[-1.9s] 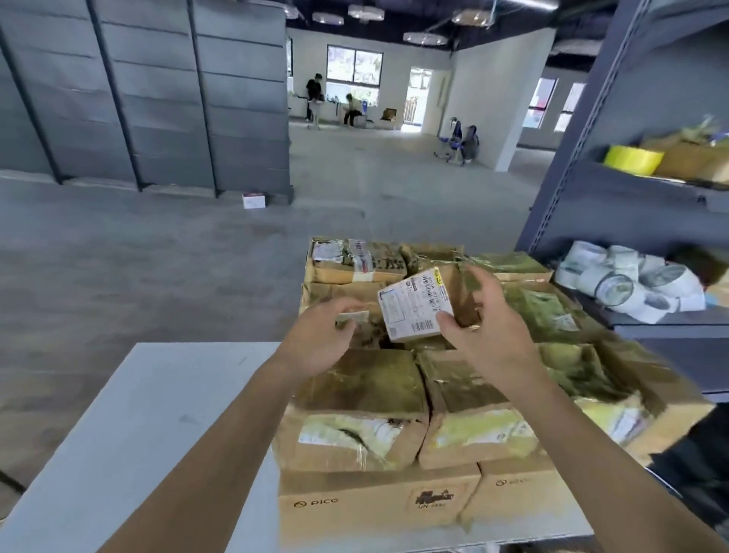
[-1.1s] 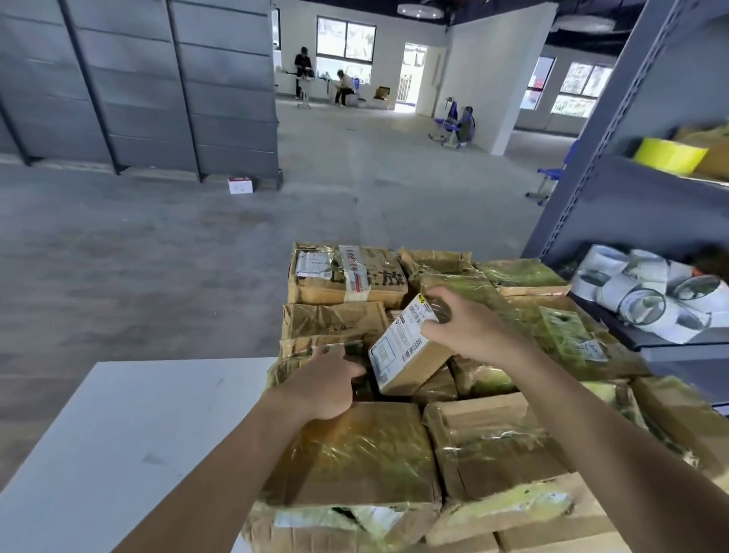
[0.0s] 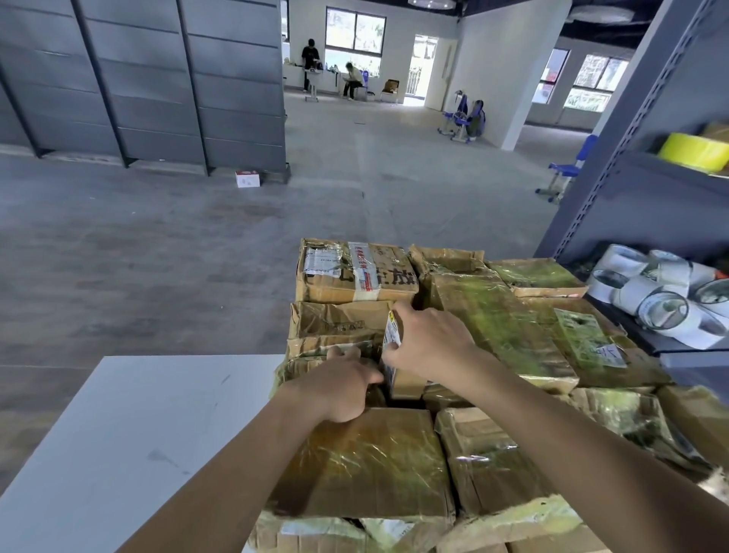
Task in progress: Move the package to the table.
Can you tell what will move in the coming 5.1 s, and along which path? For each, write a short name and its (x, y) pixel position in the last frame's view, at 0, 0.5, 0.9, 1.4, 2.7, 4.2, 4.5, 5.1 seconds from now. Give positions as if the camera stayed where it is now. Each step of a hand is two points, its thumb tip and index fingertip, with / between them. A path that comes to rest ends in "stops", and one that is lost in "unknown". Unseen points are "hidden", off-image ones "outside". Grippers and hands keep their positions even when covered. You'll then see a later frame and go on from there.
left hand: (343, 391)/(385, 371) (352, 386)/(386, 369) (354, 385)/(387, 372) (359, 357)/(371, 354) (374, 331)/(381, 315) (643, 486)/(607, 427) (625, 494)/(612, 443) outside/(642, 520)
right hand: (385, 341)/(394, 306) (397, 354)/(386, 320) (398, 377)/(395, 338) (401, 341)/(409, 328) (476, 321)/(483, 313) (685, 496)/(657, 441) (690, 484)/(678, 438) outside/(707, 496)

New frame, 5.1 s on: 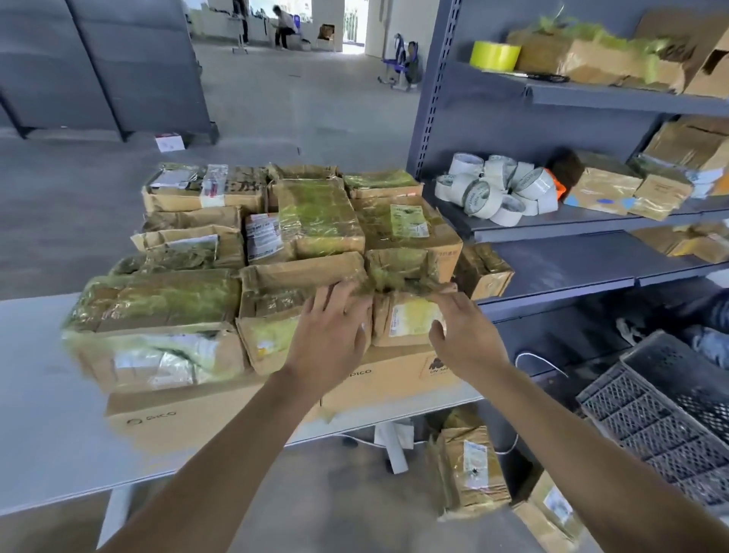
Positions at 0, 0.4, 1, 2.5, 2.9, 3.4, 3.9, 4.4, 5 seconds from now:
small cardboard box with 6767 label: hidden hidden outside outside (259, 552) (422, 302) (457, 217) (485, 265) (469, 274)
left hand: (353, 325)/(363, 307) (228, 502)/(233, 488) outside outside outside/(223, 535) (440, 371)/(352, 245) (439, 266)/(436, 167) (455, 300)/(446, 270) (442, 299)/(438, 275)
right hand: (436, 321)/(428, 296) (299, 445)/(284, 418) outside outside outside/(270, 494) (427, 324)/(447, 255) (466, 269)/(464, 163) (503, 289)/(479, 216) (473, 284)/(454, 241)

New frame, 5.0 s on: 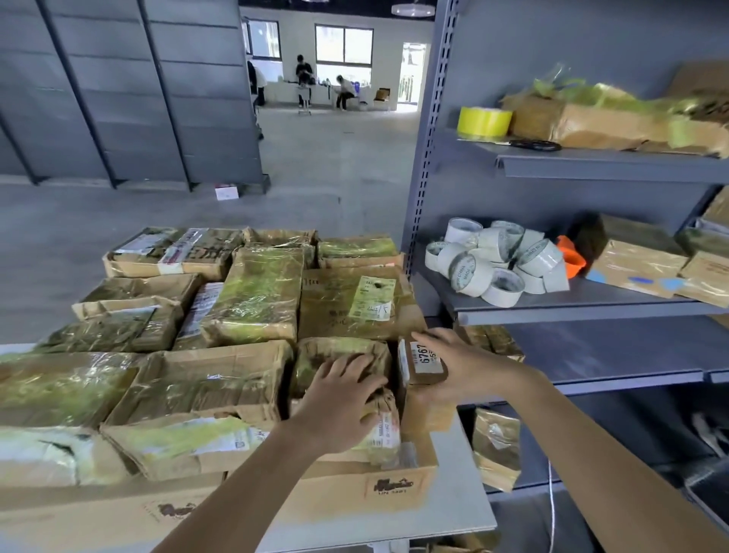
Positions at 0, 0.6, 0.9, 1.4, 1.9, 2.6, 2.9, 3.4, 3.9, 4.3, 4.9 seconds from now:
small cardboard box with 6767 label: (424, 376) (431, 399) (429, 406) (429, 400) (423, 399) (427, 403) (426, 410) (424, 411) (424, 411) (422, 407) (421, 404)
left hand: (380, 409)/(384, 373) (392, 417)/(386, 377) (398, 416)/(385, 376) (401, 407)/(386, 360) (396, 413)/(385, 369) (383, 380)/(375, 350) (343, 359)/(337, 340) (306, 387)/(286, 367) (301, 428)/(298, 396) (302, 424)/(296, 391) (310, 429)/(296, 391)
right hand: (415, 397)/(409, 332) (431, 408)/(433, 385) (424, 396)/(440, 387) (433, 371)/(444, 361) (426, 370)/(438, 375) (424, 358)/(431, 348) (394, 343)/(397, 333) (367, 371)/(369, 359) (370, 381)/(381, 382) (431, 390)/(416, 378) (418, 392)/(420, 369)

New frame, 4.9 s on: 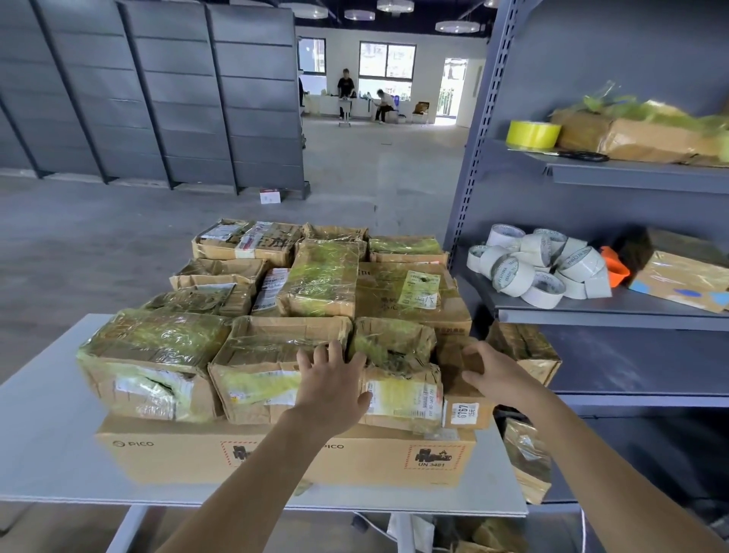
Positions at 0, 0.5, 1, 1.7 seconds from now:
left hand: (369, 390)/(357, 358) (366, 383)/(354, 358) (369, 405)/(375, 368) (378, 390)/(380, 360)
right hand: (463, 372)/(464, 353) (459, 370)/(463, 351) (463, 379)/(471, 369) (471, 376)/(474, 368)

